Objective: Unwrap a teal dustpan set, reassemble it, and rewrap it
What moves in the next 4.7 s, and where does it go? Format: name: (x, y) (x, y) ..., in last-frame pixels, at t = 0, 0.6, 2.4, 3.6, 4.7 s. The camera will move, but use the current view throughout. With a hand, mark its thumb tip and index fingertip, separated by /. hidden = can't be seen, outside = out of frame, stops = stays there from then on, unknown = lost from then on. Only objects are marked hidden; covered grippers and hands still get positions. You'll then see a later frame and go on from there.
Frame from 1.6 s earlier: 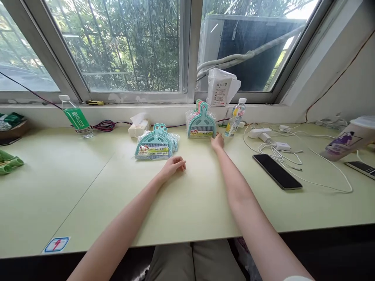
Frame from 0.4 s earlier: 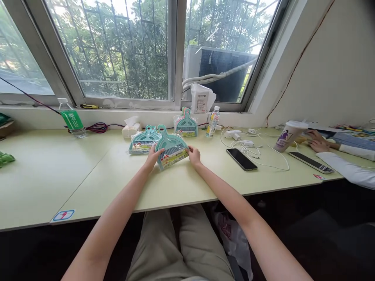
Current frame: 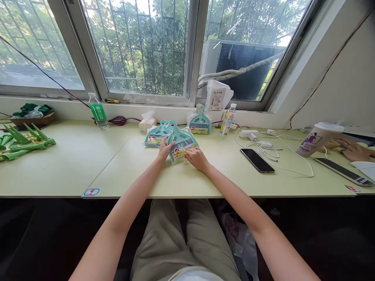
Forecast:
teal dustpan: (181, 143) (183, 140) (191, 149) (188, 155) (197, 161)
small teal hand brush: (180, 142) (182, 138) (189, 149) hidden (222, 143)
colorful paper label card: (183, 152) (187, 149) hidden (245, 156) (245, 156)
clear plastic wrapper bag: (182, 145) (184, 142) (153, 141) stops
left hand: (175, 142)/(170, 138) (173, 139)/(171, 137) (181, 147)/(182, 148) (178, 145)/(175, 151) (183, 154)/(178, 159)
right hand: (185, 154)/(186, 158) (190, 148)/(193, 150) unknown

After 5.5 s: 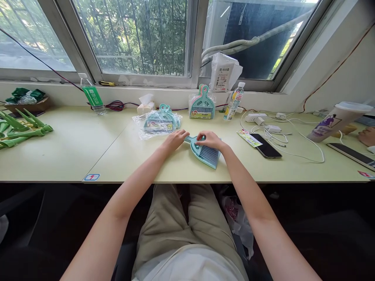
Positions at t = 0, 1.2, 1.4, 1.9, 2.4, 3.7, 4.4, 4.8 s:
teal dustpan: (204, 152) (205, 150) (203, 149) (197, 139) (193, 137) (192, 136) (188, 133) (189, 132)
small teal hand brush: (203, 151) (204, 149) (203, 148) (197, 139) (192, 137) (191, 135) (186, 131) (187, 130)
colorful paper label card: (250, 139) (250, 139) (250, 139) (250, 139) (221, 133) hidden (191, 131) (195, 135)
left hand: (181, 140)/(189, 137) (182, 141)/(187, 143) (184, 138)/(190, 134) (190, 138)/(191, 134) (184, 131)/(185, 132) (184, 134)/(184, 130) (183, 131)/(181, 126) (183, 133)/(180, 126)
right hand: (196, 143)/(198, 142) (196, 144)/(197, 142) (196, 142)/(197, 140) (209, 127)/(208, 125) (218, 135)/(215, 133) unknown

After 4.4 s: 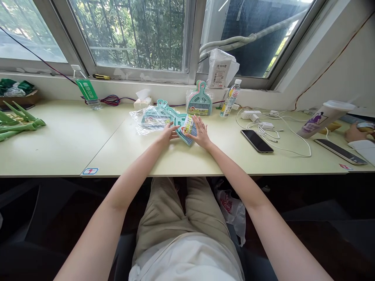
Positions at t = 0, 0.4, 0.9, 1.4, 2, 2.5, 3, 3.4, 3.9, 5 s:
right hand: (186, 132)/(190, 116) (187, 133)/(189, 122) (186, 131)/(191, 118) (186, 129)/(191, 117) (197, 124)/(195, 123) (194, 127)/(194, 125) (192, 128)/(193, 127) stops

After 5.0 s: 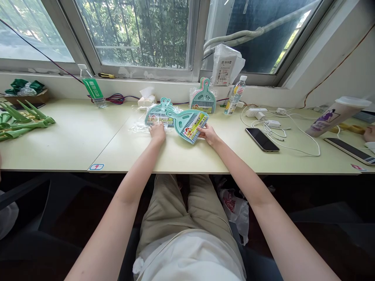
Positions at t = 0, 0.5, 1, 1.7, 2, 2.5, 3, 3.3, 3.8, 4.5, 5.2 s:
teal dustpan: (190, 124) (190, 125) (189, 124) (192, 121) (193, 118) (194, 116) (194, 117) (194, 117) (193, 116) (195, 114) (192, 117)
small teal hand brush: (188, 123) (188, 123) (187, 122) (191, 119) (191, 115) (192, 114) (192, 114) (192, 114) (192, 114) (193, 113) (190, 115)
colorful paper label card: (195, 127) (196, 128) (194, 127) (197, 125) stops
clear plastic wrapper bag: hidden (156, 106) (164, 109) (184, 108) (190, 105) (192, 108) (192, 109) (193, 109) (192, 110) (195, 113) (192, 118)

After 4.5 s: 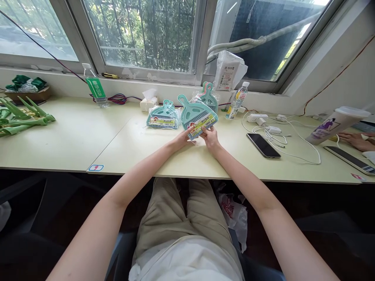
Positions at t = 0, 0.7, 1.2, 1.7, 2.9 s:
teal dustpan: (198, 118) (195, 120) (188, 119) (187, 122) (195, 123)
small teal hand brush: (196, 116) (193, 118) (187, 118) (186, 120) (194, 122)
colorful paper label card: (202, 125) (199, 126) (192, 127) (190, 128) (196, 130)
clear plastic wrapper bag: (198, 117) (195, 121) (189, 123) (188, 124) (195, 125)
left hand: (193, 126)/(197, 127) (193, 130)/(191, 125) (184, 128)/(184, 124) (179, 128)/(182, 126) (189, 135)/(186, 126)
right hand: (201, 126)/(205, 124) (199, 127)/(203, 124) (208, 120)/(203, 127) (207, 125)/(206, 124) (211, 126)/(210, 121)

